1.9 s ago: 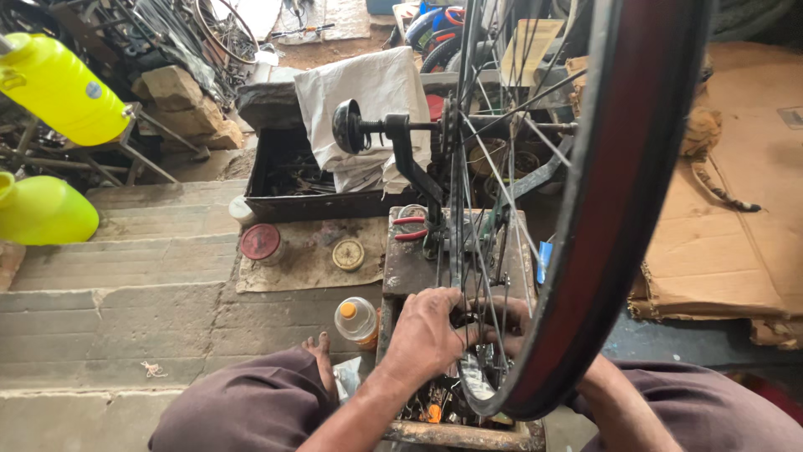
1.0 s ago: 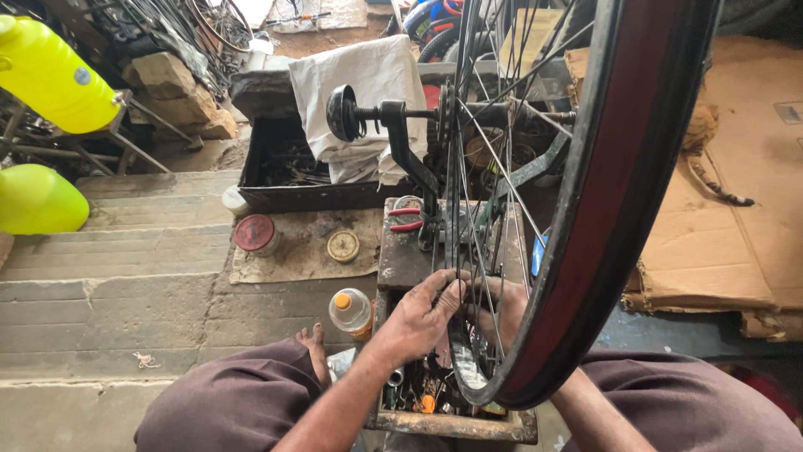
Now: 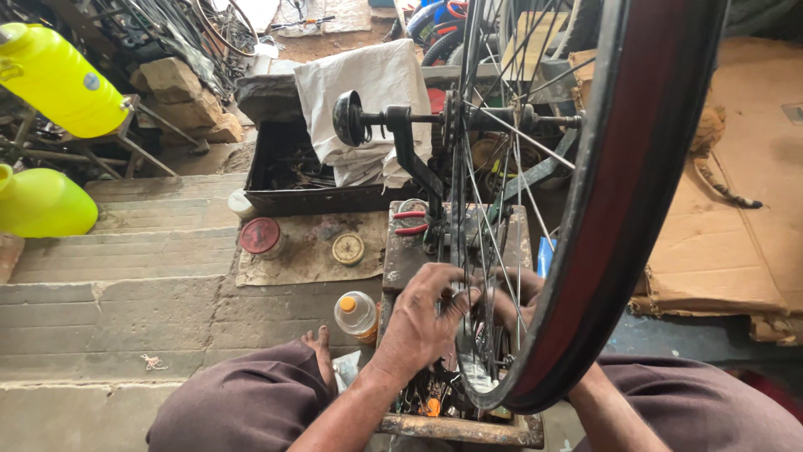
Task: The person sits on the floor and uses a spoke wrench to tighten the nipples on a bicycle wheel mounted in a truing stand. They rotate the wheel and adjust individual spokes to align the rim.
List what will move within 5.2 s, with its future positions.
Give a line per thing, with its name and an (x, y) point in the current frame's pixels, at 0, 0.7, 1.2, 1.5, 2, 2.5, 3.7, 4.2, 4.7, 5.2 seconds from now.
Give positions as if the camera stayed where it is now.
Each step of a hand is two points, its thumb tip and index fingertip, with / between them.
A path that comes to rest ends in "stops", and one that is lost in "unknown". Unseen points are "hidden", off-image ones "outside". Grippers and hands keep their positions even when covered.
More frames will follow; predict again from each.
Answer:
left hand: (477, 297)/(467, 284) (466, 289)/(469, 280) (482, 307)/(467, 309) (481, 298)/(456, 267) (466, 286)/(463, 274) (472, 314)/(462, 299) (466, 287)/(461, 280) (476, 330)/(468, 318) (485, 296)/(465, 260) (473, 302)/(453, 266)
right hand: (488, 292)/(490, 273) (483, 326)/(483, 300) (483, 327)/(474, 290) (470, 300)/(465, 280) (479, 314)/(463, 305) (482, 315)/(477, 296) (474, 307)/(482, 293) (494, 318)/(487, 292) (494, 320)/(485, 308) (488, 323)/(488, 301)

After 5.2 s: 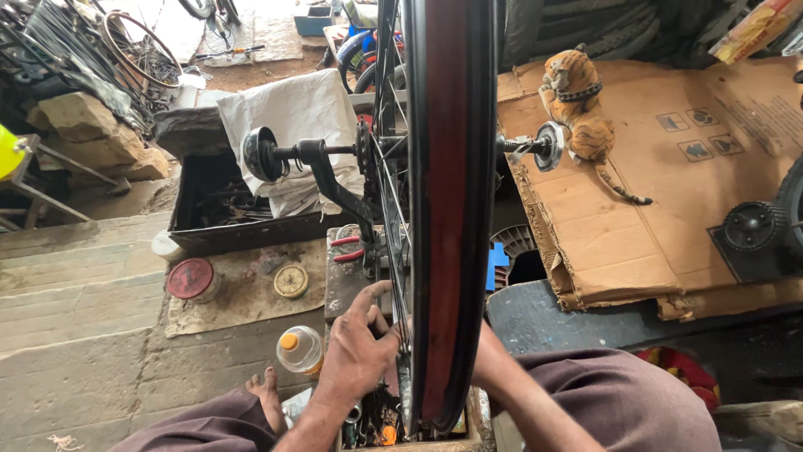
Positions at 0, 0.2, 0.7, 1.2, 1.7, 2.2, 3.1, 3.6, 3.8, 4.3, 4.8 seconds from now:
left hand: (404, 325)/(384, 290) (397, 319)/(391, 284) (418, 332)/(397, 297) (414, 328)/(391, 307) (412, 340)/(398, 331) (406, 315)/(398, 314) (413, 324)/(418, 323) (411, 361)/(420, 340) (409, 335)/(401, 312) (407, 312)/(390, 286) (406, 320)/(390, 296)
right hand: (423, 343)/(422, 320) (423, 343)/(422, 323) (425, 329)/(432, 297) (426, 332)/(423, 312) (423, 361)/(426, 335) (442, 316)/(443, 299) (445, 307)/(442, 302) (435, 333)/(440, 305) (424, 352)/(423, 326) (423, 340)/(418, 326) (406, 322)/(405, 310)

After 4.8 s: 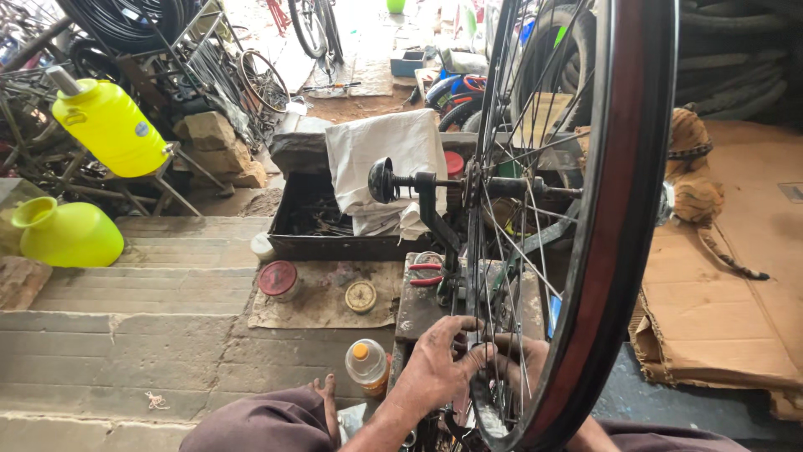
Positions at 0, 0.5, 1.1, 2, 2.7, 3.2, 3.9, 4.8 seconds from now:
bicycle wheel with red rim tape: (537, 207) (539, 211) (538, 211) (540, 207) (540, 209) (500, 219) (449, 211) (467, 223)
small metal spoke wrench: hidden hidden (494, 403) (470, 354) hidden hidden (491, 362) (513, 387)
left hand: (492, 350)/(475, 324) (487, 346)/(475, 329) (484, 398)/(507, 389) (490, 350)/(482, 344) (486, 337)/(487, 323) (450, 364)/(451, 334) (459, 383)/(466, 365) (462, 394)/(472, 365)
right hand: (486, 353)/(484, 342) (486, 363)/(485, 347) (513, 336)/(513, 345) (481, 374)/(488, 335) (487, 363)/(485, 351) (515, 373)/(508, 356) (504, 369)/(492, 349) (514, 393)/(504, 363)

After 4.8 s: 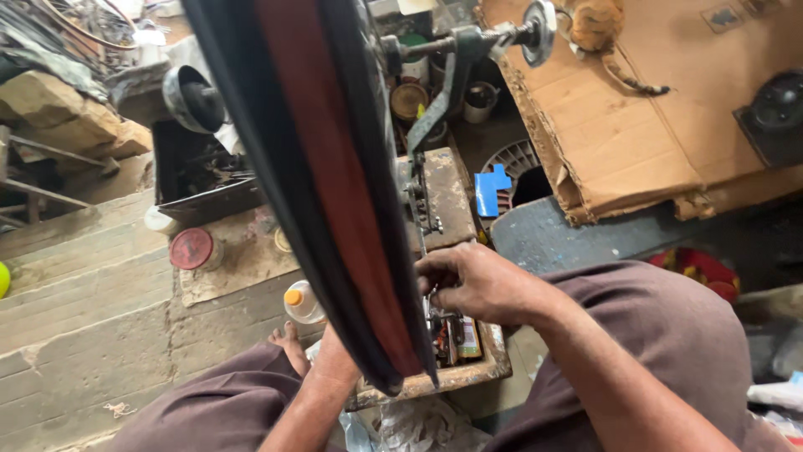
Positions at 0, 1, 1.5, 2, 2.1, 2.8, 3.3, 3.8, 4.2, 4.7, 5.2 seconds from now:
bicycle wheel with red rim tape: (333, 126) (303, 124) (298, 120) (418, 105) (389, 95) (360, 111) (364, 105) (366, 106) (366, 100) (405, 86) (406, 89)
small metal spoke wrench: (427, 294) (409, 279) (414, 249) (405, 260) (403, 262) (389, 277) (394, 279) (398, 281) (375, 270) hidden hidden
left hand: (390, 310)/(392, 279) (391, 263)/(386, 248) (399, 256)/(373, 227) (400, 285)/(403, 260) (403, 288)/(405, 261) (399, 280)/(394, 261) (388, 265)/(390, 235) (413, 295)/(398, 276) (381, 268)/(371, 257) (396, 266)/(381, 247) (392, 256)/(389, 248)
right hand: (428, 300)/(413, 272) (419, 281)/(411, 266) (415, 253)/(415, 232) (412, 282)/(419, 265) (425, 266)/(428, 251) (427, 251)/(428, 232) (420, 263)/(423, 245) (436, 267)/(431, 244) (430, 266)/(431, 250) (411, 272)/(412, 257) (402, 278)/(397, 260)

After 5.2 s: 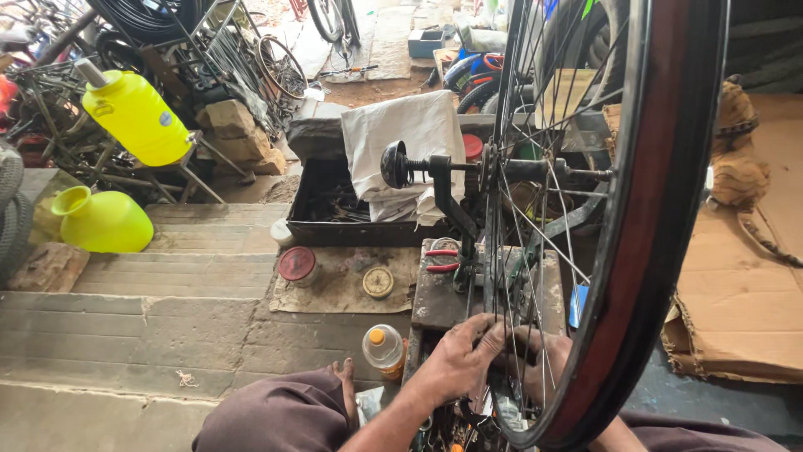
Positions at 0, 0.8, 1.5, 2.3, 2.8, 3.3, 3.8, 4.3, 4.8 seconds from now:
bicycle wheel with red rim tape: (558, 197) (561, 201) (553, 201) (563, 191) (540, 193) (546, 196) (516, 194) (530, 194) (552, 197)
small metal spoke wrench: hidden hidden hidden hidden (520, 345) (497, 343) (502, 348) (487, 335) (492, 340)
left hand: (509, 330)/(501, 322) (508, 338)/(491, 340) (505, 330)/(502, 327) (522, 364)/(503, 348) (510, 346)/(494, 319) (512, 355)/(501, 327) (513, 365)/(496, 336) (505, 347)/(487, 316) (502, 340)/(499, 326)
right hand: (503, 354)/(502, 336) (502, 365)/(499, 334) (507, 359)/(506, 343) (522, 383)/(508, 337) (527, 345)/(528, 331) (519, 353)/(520, 337) (526, 363)/(519, 332) (518, 355)/(515, 329) (520, 335)/(518, 322)

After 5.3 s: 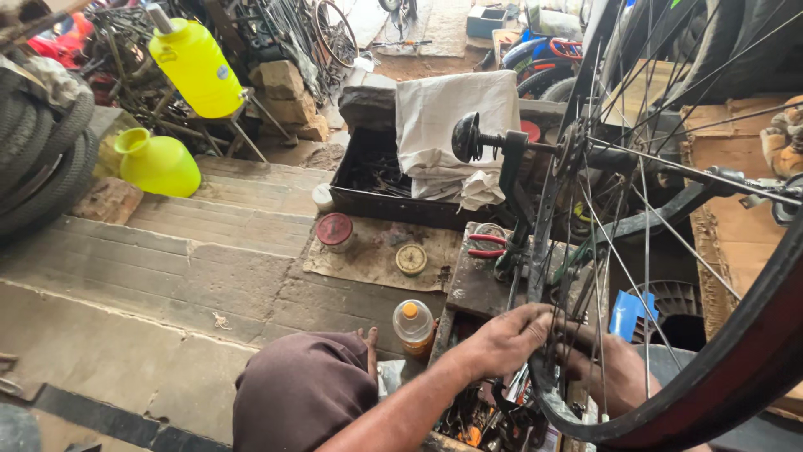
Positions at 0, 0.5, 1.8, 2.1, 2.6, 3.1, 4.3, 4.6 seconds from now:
bicycle wheel with red rim tape: (640, 191) (639, 192) (646, 199) (648, 198) (650, 203) (647, 205) (649, 203) (641, 211)
small metal spoke wrench: (546, 337) (550, 343) (545, 331) (542, 337) (563, 322) hidden (559, 338) (553, 341)
left hand: (551, 317)/(554, 315) (567, 364)/(543, 336) (560, 339)/(546, 334) (562, 343)/(536, 327) (562, 329)/(558, 315) (557, 317)/(562, 330) (564, 346)/(566, 340) (564, 356)/(550, 334)
right hand: (552, 346)/(552, 329) (565, 374)/(559, 359) (565, 347)/(566, 335) (563, 365)/(552, 334) (570, 333)/(568, 315) (551, 351)/(557, 334) (578, 355)/(576, 331) (577, 381)/(564, 356)

